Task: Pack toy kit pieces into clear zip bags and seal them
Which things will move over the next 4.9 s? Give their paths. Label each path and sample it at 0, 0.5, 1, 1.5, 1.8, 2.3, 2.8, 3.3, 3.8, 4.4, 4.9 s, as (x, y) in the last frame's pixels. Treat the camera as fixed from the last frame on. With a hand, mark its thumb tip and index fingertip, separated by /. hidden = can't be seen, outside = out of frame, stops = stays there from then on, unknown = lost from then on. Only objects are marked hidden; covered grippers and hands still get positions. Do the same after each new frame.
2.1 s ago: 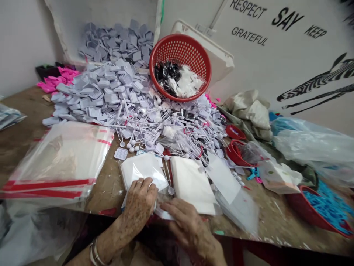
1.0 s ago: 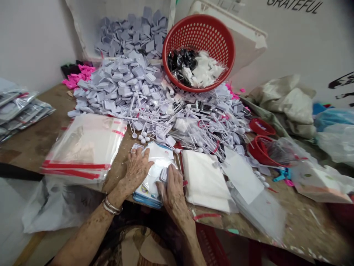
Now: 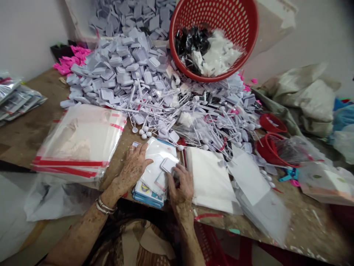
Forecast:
small lavender toy tray: (168, 166) (162, 162) (157, 153) (153, 148) stops
left hand: (149, 158)/(147, 144) (151, 158)/(148, 144) (151, 156)/(147, 144) (150, 155)/(154, 145) (150, 155)/(156, 143) (163, 163)/(165, 151) (166, 164)/(164, 152) (164, 162)/(165, 152) (165, 163)/(165, 153) (163, 163)/(165, 151) (161, 161)/(165, 151)
right hand: (171, 173)/(172, 168) (166, 171)/(167, 169) (161, 172)/(159, 161) (167, 176)/(160, 164) (191, 167)/(181, 159) (160, 89)/(160, 86) (166, 106)/(161, 105) (169, 88)/(166, 88) (170, 86)/(170, 91) (180, 101)/(176, 97) (190, 97)/(194, 92)

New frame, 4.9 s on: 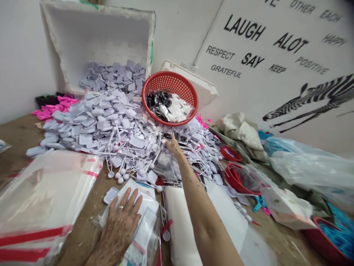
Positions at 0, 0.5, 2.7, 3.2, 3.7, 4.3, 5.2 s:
flat lavender square toy piece: hidden hidden hidden hidden outside (151, 239) outside
left hand: (138, 210)/(142, 196) (139, 211)/(143, 196) (105, 145)/(109, 143) (110, 140)/(105, 135) (112, 152)/(111, 146) (141, 245)/(146, 214) (154, 230)/(149, 219)

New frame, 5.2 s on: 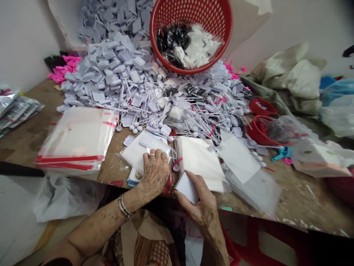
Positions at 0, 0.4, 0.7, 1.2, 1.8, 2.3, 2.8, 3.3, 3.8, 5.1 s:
flat lavender square toy piece: (188, 188) (168, 171) (162, 167) (157, 160) (159, 157) (158, 151) (158, 147) stops
thin lavender toy utensil: hidden hidden hidden hidden hidden hidden hidden hidden (177, 138) (185, 180)
left hand: (166, 163)/(162, 157) (163, 160)/(163, 161) (159, 152)/(160, 149) (147, 145)/(153, 141) (152, 148)/(153, 136) (152, 149)/(155, 136) (151, 150)/(155, 136) (152, 152)/(159, 140) (153, 146)/(157, 131) (165, 175)/(172, 173)
right hand: (179, 188)/(183, 172) (163, 172)/(166, 161) (158, 166)/(165, 157) (150, 160)/(158, 152) (157, 165)/(162, 153) (156, 159)/(160, 151) (160, 157)/(161, 154) (172, 153)/(166, 151) (178, 139)/(177, 137) (199, 192)/(191, 185)

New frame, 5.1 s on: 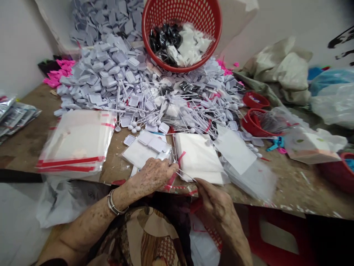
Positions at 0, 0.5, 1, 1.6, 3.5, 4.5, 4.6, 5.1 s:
thin lavender toy utensil: (185, 175) (159, 159) (151, 149) (150, 147) (150, 147) (150, 147) (150, 147) hidden
thin dark stick utensil: hidden hidden hidden hidden (178, 121) (185, 175) (182, 173) (166, 163)
left hand: (166, 171)/(172, 169) (148, 156)/(154, 148) (144, 150)/(142, 140) (145, 149)/(144, 140) (147, 150)/(144, 140) (169, 166)/(168, 164) (167, 165)/(168, 166) (159, 162)/(164, 160)
right hand: (199, 185)/(191, 179) (171, 165)/(167, 167) (167, 159)/(160, 158) (184, 133)/(176, 130) (173, 122)/(176, 117) (196, 184)/(195, 188) (191, 179)/(190, 184) (167, 160)/(164, 162)

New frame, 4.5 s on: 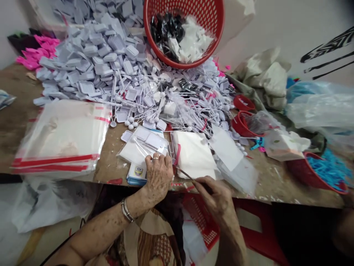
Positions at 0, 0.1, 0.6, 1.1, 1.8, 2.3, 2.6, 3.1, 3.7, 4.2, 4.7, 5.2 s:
thin dark stick utensil: (185, 174) (182, 172) (165, 161) (153, 148) stops
small packet of black and white parts: hidden hidden hidden hidden hidden hidden hidden hidden (157, 151) (166, 177) (189, 190) (185, 175)
left hand: (168, 165)/(166, 162) (166, 164)/(167, 165) (159, 160)/(164, 158) (151, 149)/(151, 137) (150, 149)/(151, 139) (156, 151)/(153, 138) (157, 150)/(153, 137) (156, 150)/(153, 137) (148, 145)/(150, 142) (165, 178)/(163, 168) (161, 175)/(167, 165) (160, 173)/(169, 167)
right hand: (195, 182)/(194, 186) (190, 178)/(189, 182) (166, 159)/(163, 160) (178, 162)/(173, 160) (195, 89)/(195, 87) (186, 84)/(187, 80) (188, 74)/(187, 72) unknown

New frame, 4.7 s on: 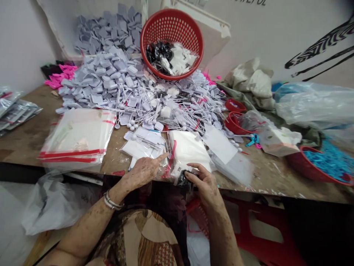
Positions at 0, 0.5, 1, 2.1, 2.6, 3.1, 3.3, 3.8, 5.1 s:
small packet of black and white parts: (183, 176) (179, 163) (174, 153) (165, 158) (162, 155) (161, 155) (162, 155) (172, 161) (166, 152)
left hand: (158, 164)/(164, 157) (157, 163)/(165, 158) (162, 164)/(166, 162) (147, 162)/(142, 144) (148, 161)/(141, 145) (147, 161)/(140, 144) (147, 161)/(140, 144) (152, 163)/(148, 145) (164, 153)/(169, 153)
right hand: (185, 173)/(185, 167) (177, 157)/(174, 154) (177, 149)/(180, 144) (166, 153)/(170, 149) (165, 152)/(169, 147) (166, 152)/(166, 149) (169, 153)/(168, 149) (172, 152)/(174, 150) (165, 152)/(165, 149)

